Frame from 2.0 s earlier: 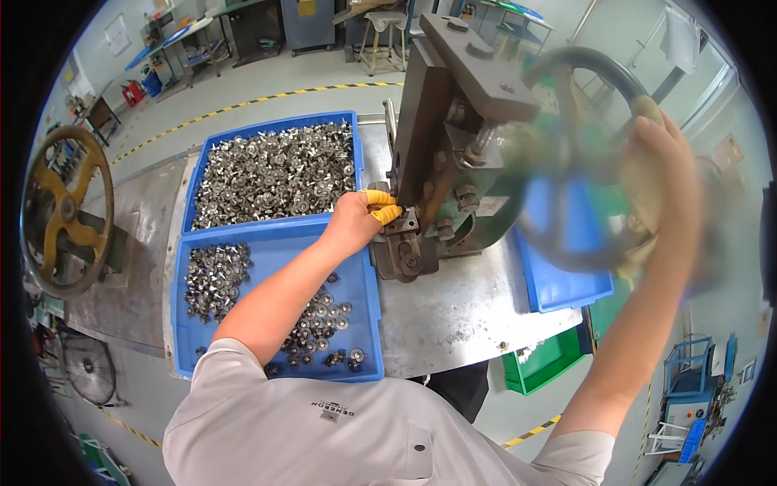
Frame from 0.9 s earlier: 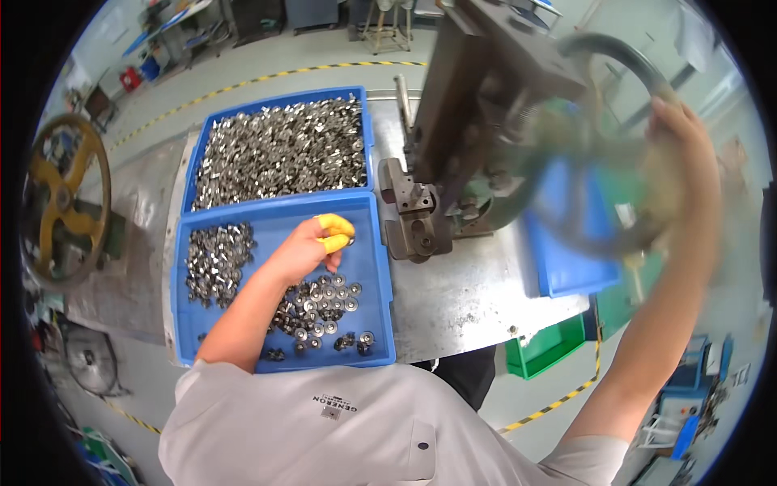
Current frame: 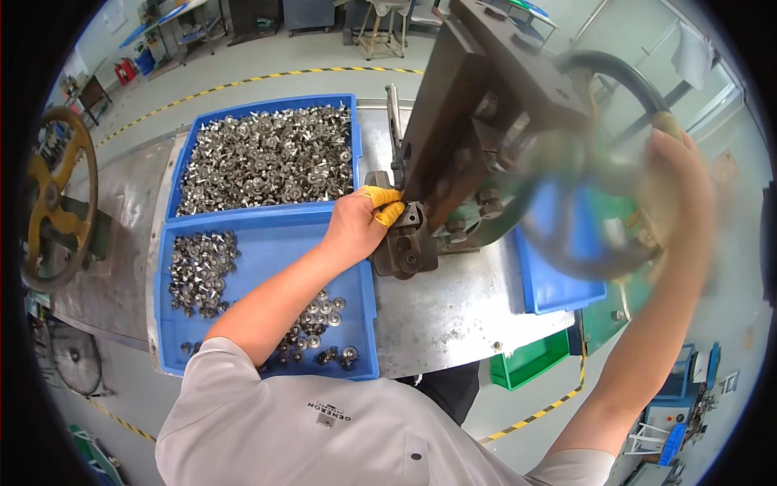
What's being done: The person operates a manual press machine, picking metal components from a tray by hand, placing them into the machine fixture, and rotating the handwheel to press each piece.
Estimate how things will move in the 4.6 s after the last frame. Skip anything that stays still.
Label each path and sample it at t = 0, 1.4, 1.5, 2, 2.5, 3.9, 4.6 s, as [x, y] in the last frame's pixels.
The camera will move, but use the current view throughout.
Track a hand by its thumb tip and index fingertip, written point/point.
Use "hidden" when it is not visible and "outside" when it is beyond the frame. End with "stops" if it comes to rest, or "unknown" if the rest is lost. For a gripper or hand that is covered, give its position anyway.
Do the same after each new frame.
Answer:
small flanged metal pin: hidden [330, 273] [344, 250] [403, 198] [401, 199] hidden hidden
small flanged metal pin: hidden hidden hidden hidden hidden [351, 222] [406, 196]
left hand: [394, 205]/[393, 198] [326, 278]/[325, 265] [338, 264]/[335, 256] [396, 209]/[393, 205] [394, 205]/[393, 201] [346, 229]/[350, 216] [399, 206]/[397, 202]
right hand: [661, 129]/[657, 135] [665, 147]/[658, 149] [664, 141]/[658, 146] [662, 134]/[656, 146] [612, 241]/[631, 233] [663, 138]/[656, 149] [666, 134]/[656, 132]

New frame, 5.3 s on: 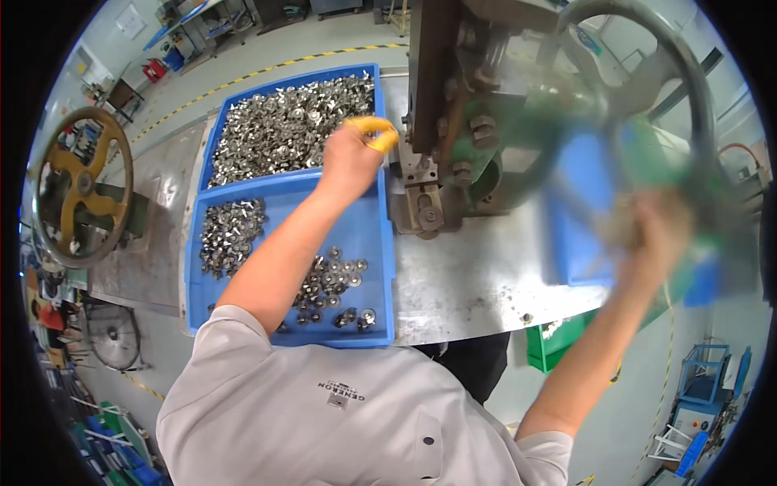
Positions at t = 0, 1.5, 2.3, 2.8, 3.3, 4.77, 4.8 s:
dark metal press handwheel: [625, 122] [631, 124] [632, 137] [615, 126] stops
small flanged metal pin: hidden hidden hidden [345, 223] [347, 188] [428, 157] [429, 157]
left hand: [389, 137]/[387, 132] [419, 166]/[418, 163] [352, 150]/[351, 145] [336, 225]/[338, 226] [342, 194]/[351, 179] [420, 163]/[419, 159] [420, 163]/[418, 159]
right hand: [643, 203]/[661, 183] [698, 93]/[687, 95] [675, 185]/[684, 160] [690, 100]/[683, 93] [687, 72]/[678, 77] [689, 67]/[676, 64] [689, 67]/[678, 65]

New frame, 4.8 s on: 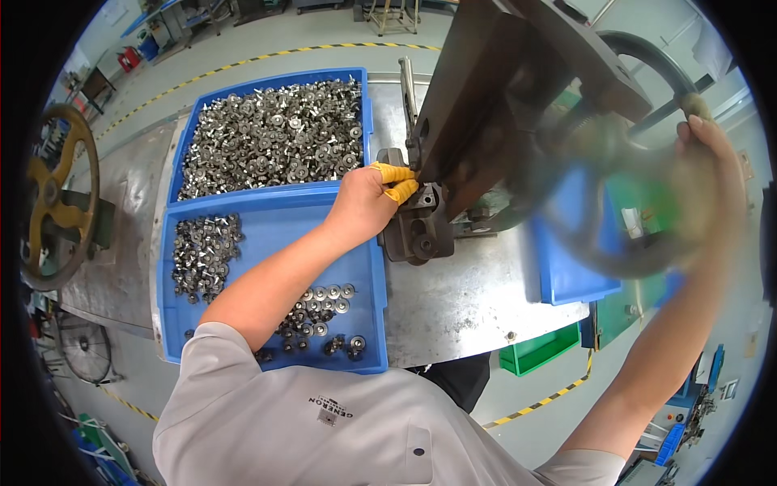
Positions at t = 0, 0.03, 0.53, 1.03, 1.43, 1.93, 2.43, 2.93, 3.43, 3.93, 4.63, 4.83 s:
dark metal press handwheel: [617, 158] [617, 160] [629, 164] [626, 162] [610, 159] [633, 169] [617, 155] [620, 155] [630, 162] stops
small flanged metal pin: hidden hidden hidden [341, 290] [344, 234] [369, 197] [421, 179] [426, 180] [412, 176] hidden hidden hidden
handful of small metal pins: hidden hidden hidden hidden hidden hidden hidden hidden [224, 237] [217, 237] [336, 261] [333, 271]
left hand: [409, 186]/[407, 180] [409, 185]/[407, 181] [404, 187]/[404, 184] [342, 291]/[341, 288] [338, 242]/[344, 233] [360, 208]/[359, 195] [411, 190]/[411, 181] [412, 189]/[412, 184] [406, 182]/[405, 177] [222, 228]/[218, 226] [328, 249]/[329, 234] [288, 221]/[284, 209]
right hand: [698, 121]/[683, 110] [698, 120]/[684, 111] [611, 249]/[632, 240] [685, 191]/[683, 164] [696, 139]/[683, 121] [699, 144]/[693, 149] [692, 134]/[682, 123] [699, 123]/[689, 117] [614, 246]/[637, 235] [691, 178]/[685, 164] [693, 152]/[680, 133] [702, 151]/[692, 144]

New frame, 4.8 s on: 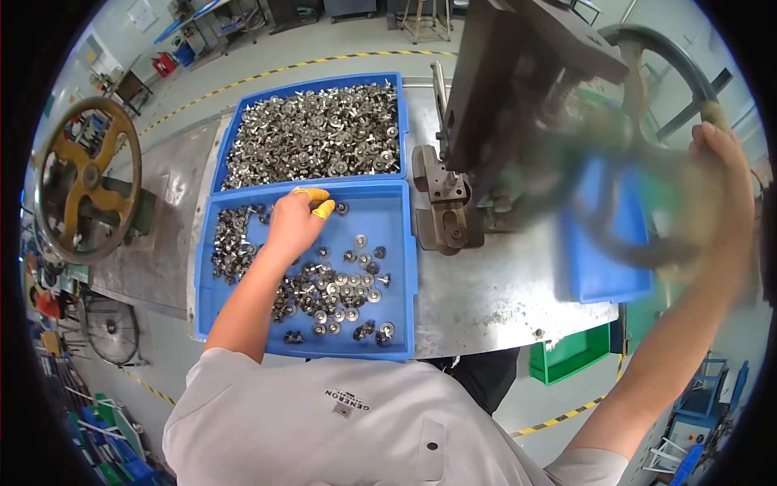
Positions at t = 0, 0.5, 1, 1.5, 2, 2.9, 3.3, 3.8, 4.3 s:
small flanged metal pin: [342, 209] [335, 211] [352, 210] [356, 207] [420, 179] [445, 173] [397, 140] hidden hidden
small flanged metal pin: [361, 241] [361, 241] [361, 241] [361, 241] [361, 241] [361, 241] [361, 241] [352, 234] [370, 204]
left hand: [325, 212]/[322, 201] [330, 211]/[331, 213] [342, 208]/[353, 194] [350, 207]/[361, 193] [409, 191]/[414, 181] [438, 179]/[435, 179] [396, 156]/[393, 151] [351, 234]/[352, 229] [362, 208]/[363, 196]
right hand: [711, 129]/[702, 124] [698, 113]/[695, 106] [693, 106]/[685, 95] [695, 104]/[691, 103] [695, 108]/[696, 112] [707, 150]/[701, 136] [668, 216]/[682, 196] [702, 133]/[696, 113] [698, 97]/[698, 111]

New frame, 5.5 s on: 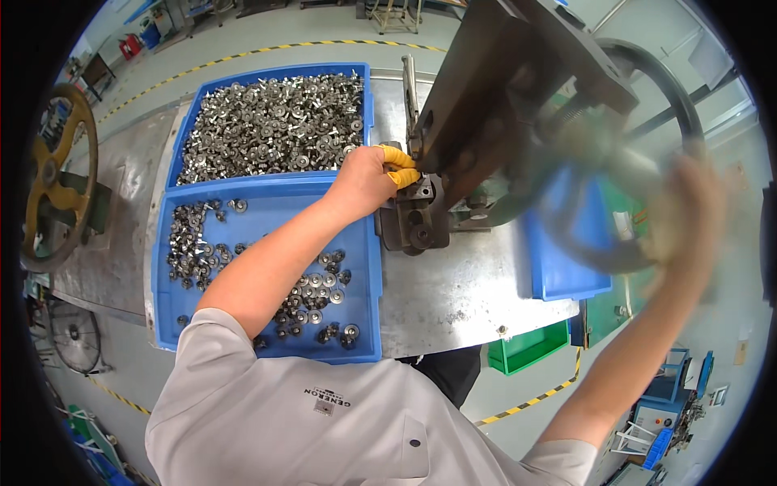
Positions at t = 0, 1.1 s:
left hand: [409, 177]/[410, 172] [338, 219]/[346, 212]
right hand: [684, 161]/[680, 157] [684, 152]/[676, 130]

